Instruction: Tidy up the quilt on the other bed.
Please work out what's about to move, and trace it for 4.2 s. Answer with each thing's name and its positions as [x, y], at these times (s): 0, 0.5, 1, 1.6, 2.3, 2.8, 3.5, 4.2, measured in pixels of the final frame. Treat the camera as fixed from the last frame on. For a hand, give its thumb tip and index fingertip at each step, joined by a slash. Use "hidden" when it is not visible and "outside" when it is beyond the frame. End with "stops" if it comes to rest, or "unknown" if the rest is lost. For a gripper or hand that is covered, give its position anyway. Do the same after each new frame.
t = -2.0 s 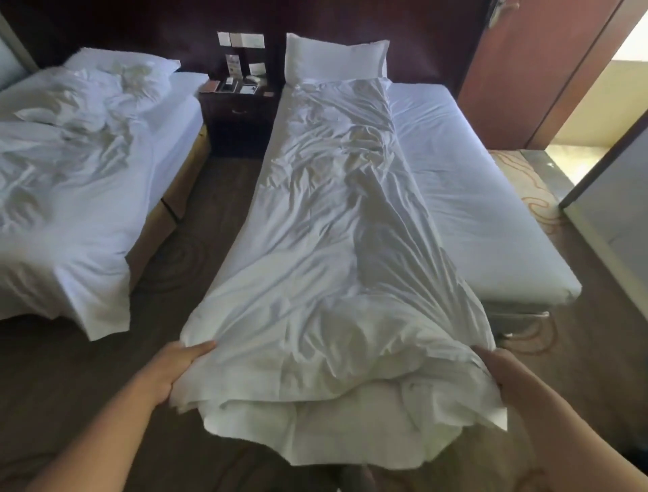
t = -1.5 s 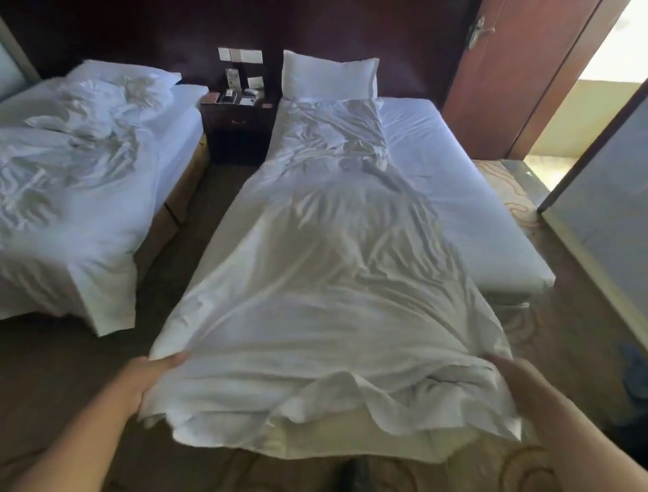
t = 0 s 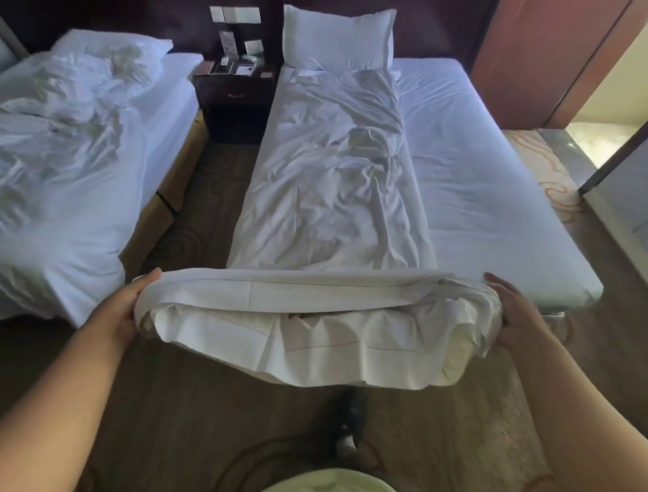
white quilt: [329, 238] [335, 184] [330, 161] [332, 169] [327, 196] [332, 197] [338, 213] [336, 206]
right hand: [481, 287]/[483, 274] [455, 177]/[453, 176] [412, 167]/[415, 178] [340, 195]/[348, 183] [373, 205]/[382, 197] [372, 199]/[380, 189] [387, 250]/[397, 237] [411, 255]/[450, 266]

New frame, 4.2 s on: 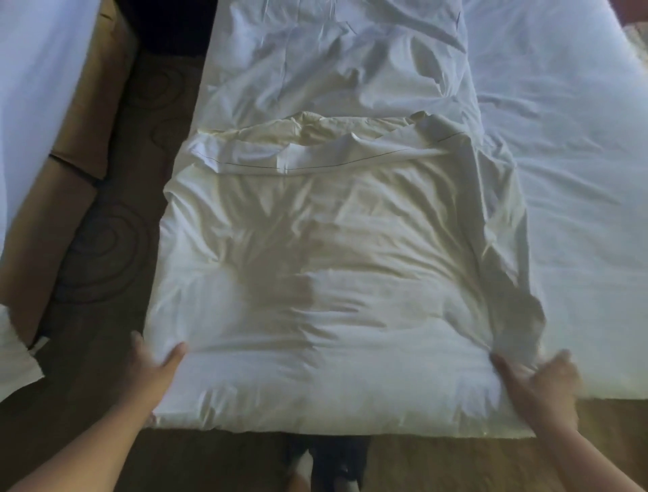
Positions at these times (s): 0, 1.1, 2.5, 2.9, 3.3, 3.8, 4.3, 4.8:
white quilt: [339, 228] [370, 452] outside [347, 342] [333, 231] [323, 156] [334, 176] [337, 161]
left hand: [187, 345]/[143, 337] outside unknown
right hand: [491, 351]/[557, 359] outside unknown

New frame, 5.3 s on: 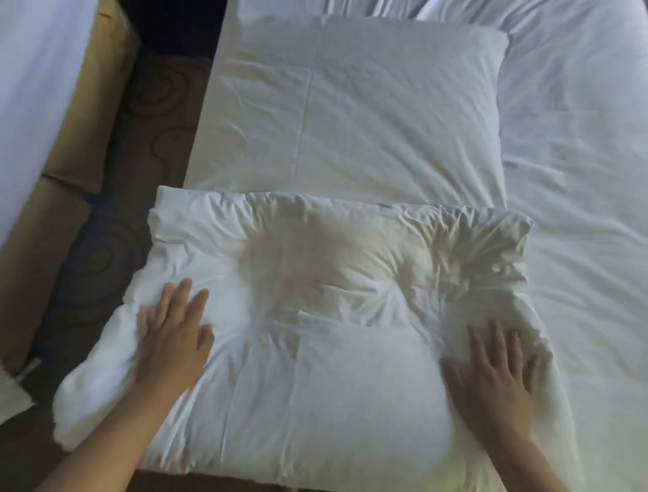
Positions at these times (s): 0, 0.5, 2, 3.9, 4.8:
white quilt: [334, 269] [337, 273] [335, 305] hidden outside
left hand: [206, 331]/[203, 300] [238, 313]/[220, 283] [152, 419]/[144, 425] unknown
right hand: [449, 361]/[473, 328] [436, 339]/[464, 314] [491, 459]/[487, 468] unknown

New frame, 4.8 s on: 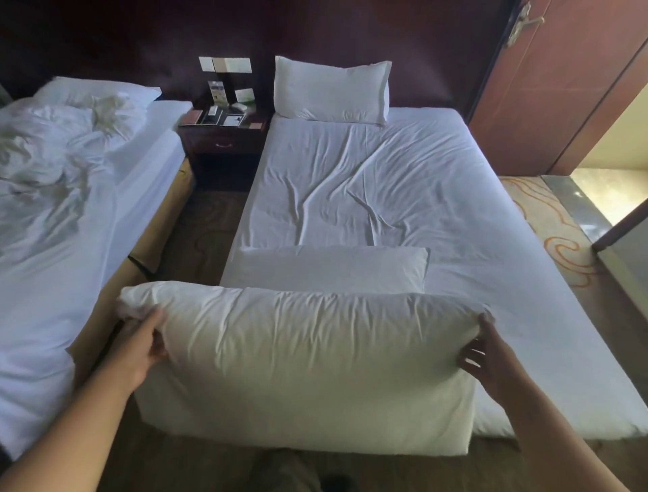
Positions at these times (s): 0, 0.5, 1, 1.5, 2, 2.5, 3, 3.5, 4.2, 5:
white quilt: [309, 350] [314, 332] [318, 321] [323, 324] [328, 321] [327, 317] [329, 324] [328, 319] [325, 324] [325, 315]
left hand: [161, 303]/[169, 307] [270, 295]/[252, 258] [292, 253]/[280, 244] [299, 258]/[288, 250] [303, 257]/[292, 251] [301, 256]/[291, 248] [256, 269]/[245, 258] [267, 268]/[253, 259] [248, 307]/[240, 296] [314, 284]/[307, 264]
right hand: [481, 310]/[462, 329] [390, 301]/[410, 275] [371, 261]/[385, 249] [367, 268]/[380, 261] [365, 267]/[377, 262] [365, 264]/[377, 258] [393, 286]/[406, 269] [387, 280]/[405, 270] [394, 320]/[407, 311] [333, 288]/[349, 269]

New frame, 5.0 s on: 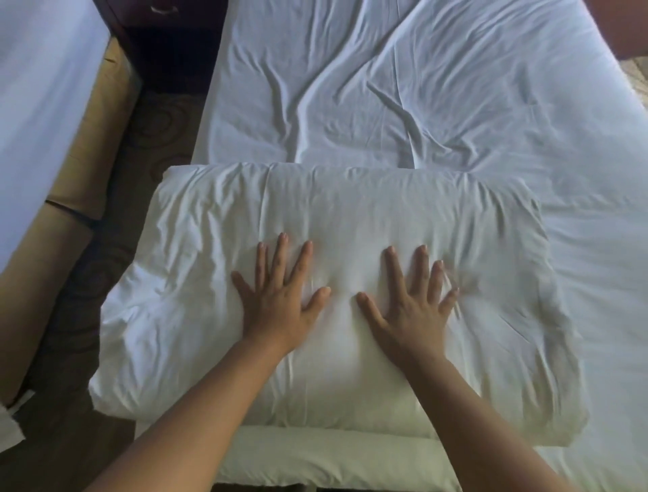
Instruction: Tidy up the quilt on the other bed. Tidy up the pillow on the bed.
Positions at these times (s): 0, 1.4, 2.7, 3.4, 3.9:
white quilt: [339, 304] [352, 287] [352, 287] [352, 287] hidden
left hand: [324, 287]/[307, 243] [139, 449]/[146, 396] outside outside outside
right hand: [361, 294]/[392, 251] [410, 412]/[413, 384] outside [67, 88]/[56, 91] [184, 17]/[179, 20]

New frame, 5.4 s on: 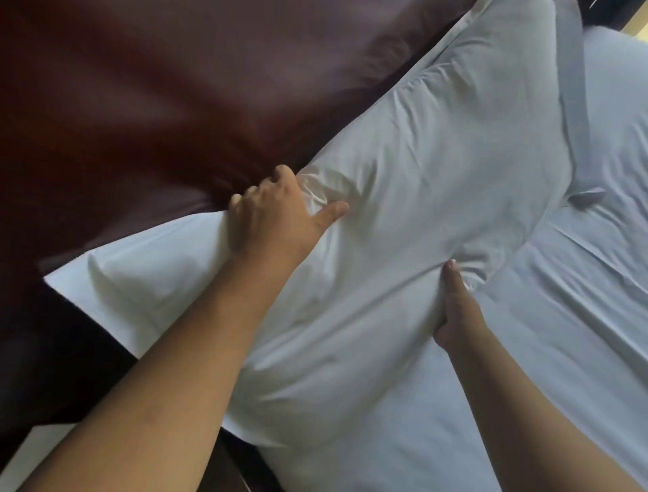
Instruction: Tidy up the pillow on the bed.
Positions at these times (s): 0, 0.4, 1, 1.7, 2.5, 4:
white pillow: [380, 228] [380, 318] outside outside outside hidden
left hand: [346, 201]/[289, 193] [398, 211]/[315, 223] unknown
right hand: [443, 257]/[434, 278] [495, 329]/[473, 315] outside outside outside unknown

